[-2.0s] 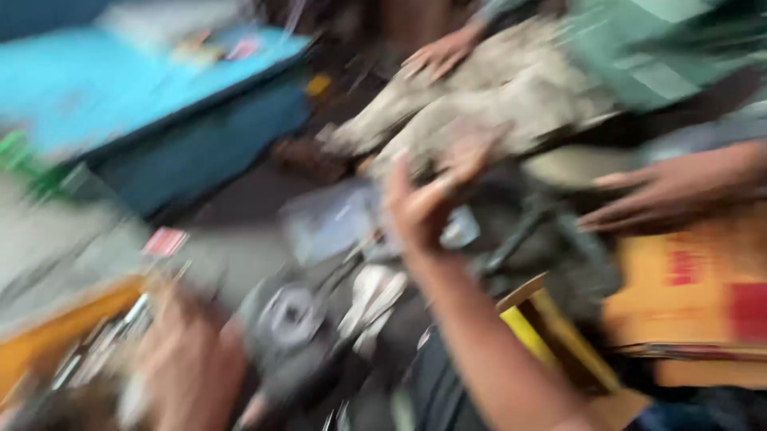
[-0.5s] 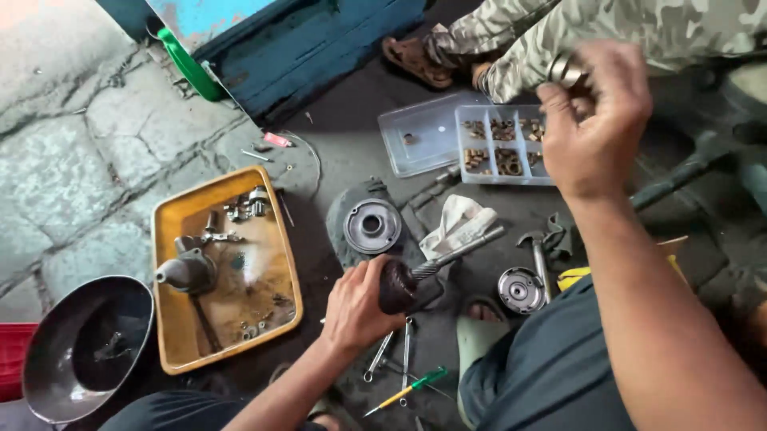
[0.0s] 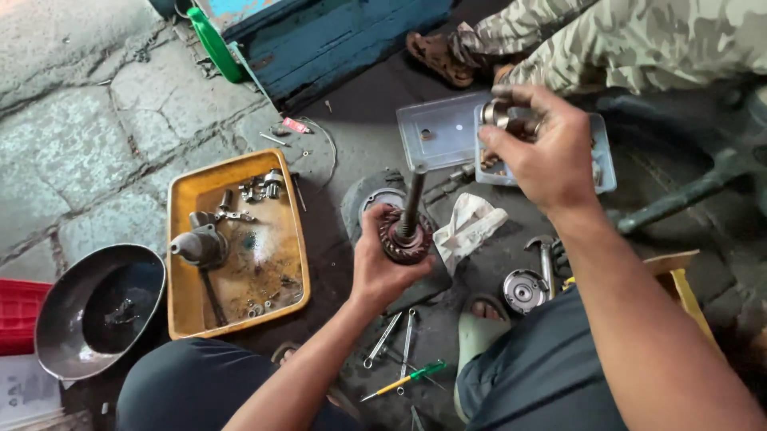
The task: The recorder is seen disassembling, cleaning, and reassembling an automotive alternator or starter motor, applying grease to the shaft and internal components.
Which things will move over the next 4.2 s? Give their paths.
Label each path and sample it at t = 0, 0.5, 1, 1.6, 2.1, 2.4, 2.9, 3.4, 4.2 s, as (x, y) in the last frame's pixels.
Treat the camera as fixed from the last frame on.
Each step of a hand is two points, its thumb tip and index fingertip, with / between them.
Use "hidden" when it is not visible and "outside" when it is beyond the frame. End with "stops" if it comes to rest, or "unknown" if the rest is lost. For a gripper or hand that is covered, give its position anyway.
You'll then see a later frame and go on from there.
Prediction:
motor armature with splined shaft: (404, 238) (404, 245) (403, 246) (417, 268) (413, 269) (416, 277) (388, 275) stops
metal ring bushing: (497, 114) (411, 236) (412, 237) (564, 141) (586, 198) (546, 199) (482, 227) (359, 221) (341, 225)
left hand: (430, 255)/(387, 208) (438, 268)/(399, 214) (436, 269)/(398, 213) (428, 297)/(411, 243) (412, 303)/(403, 251) (415, 308)/(405, 244) (419, 306)/(396, 238) (374, 240)/(354, 212) (348, 240)/(336, 214)
right hand: (486, 131)/(493, 97) (430, 247)/(397, 189) (417, 255)/(400, 193) (545, 136)/(550, 120) (576, 206)/(563, 183) (553, 204)/(541, 193) (491, 223)/(482, 226) (440, 207)/(428, 203) (394, 210)/(376, 192)

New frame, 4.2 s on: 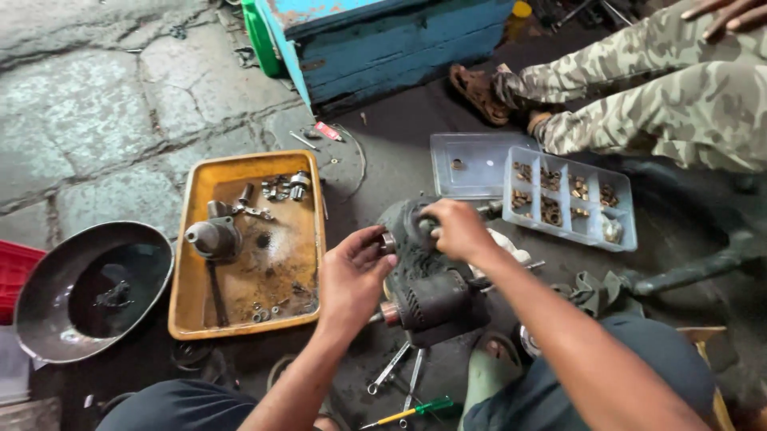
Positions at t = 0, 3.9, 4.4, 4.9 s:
round metal end plate: (424, 226) (384, 226) (392, 225) (392, 229)
left hand: (395, 258)/(384, 230) (378, 231)/(384, 227) (385, 237)/(389, 230) (384, 242)/(384, 220)

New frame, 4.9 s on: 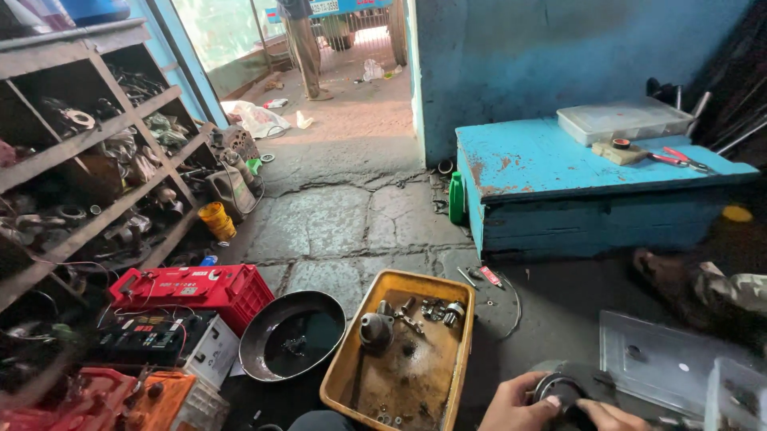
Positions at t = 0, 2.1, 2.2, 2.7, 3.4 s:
left hand: (557, 403)/(560, 381) (568, 401)/(573, 372) (568, 399)/(575, 370) (572, 430)/(567, 362) (563, 406)/(561, 368)

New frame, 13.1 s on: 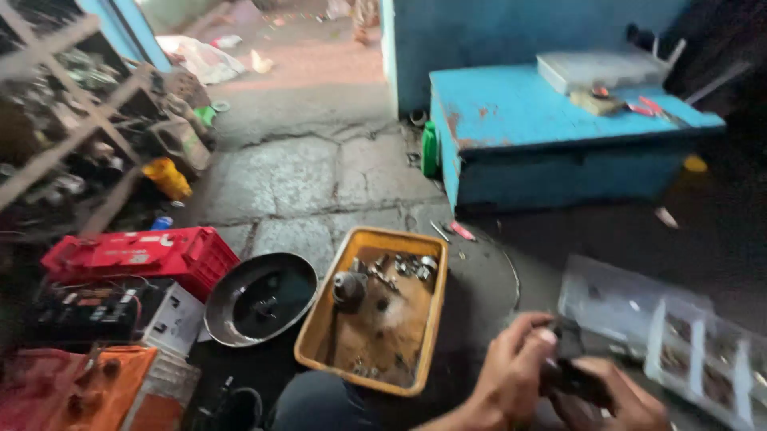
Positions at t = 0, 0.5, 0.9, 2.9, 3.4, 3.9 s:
round metal end plate: (561, 362) (541, 362) (547, 359) hidden hidden hidden
left hand: (544, 336)/(553, 325) (517, 323)/(554, 320) (535, 334)/(557, 315) (580, 376)/(546, 331) unknown

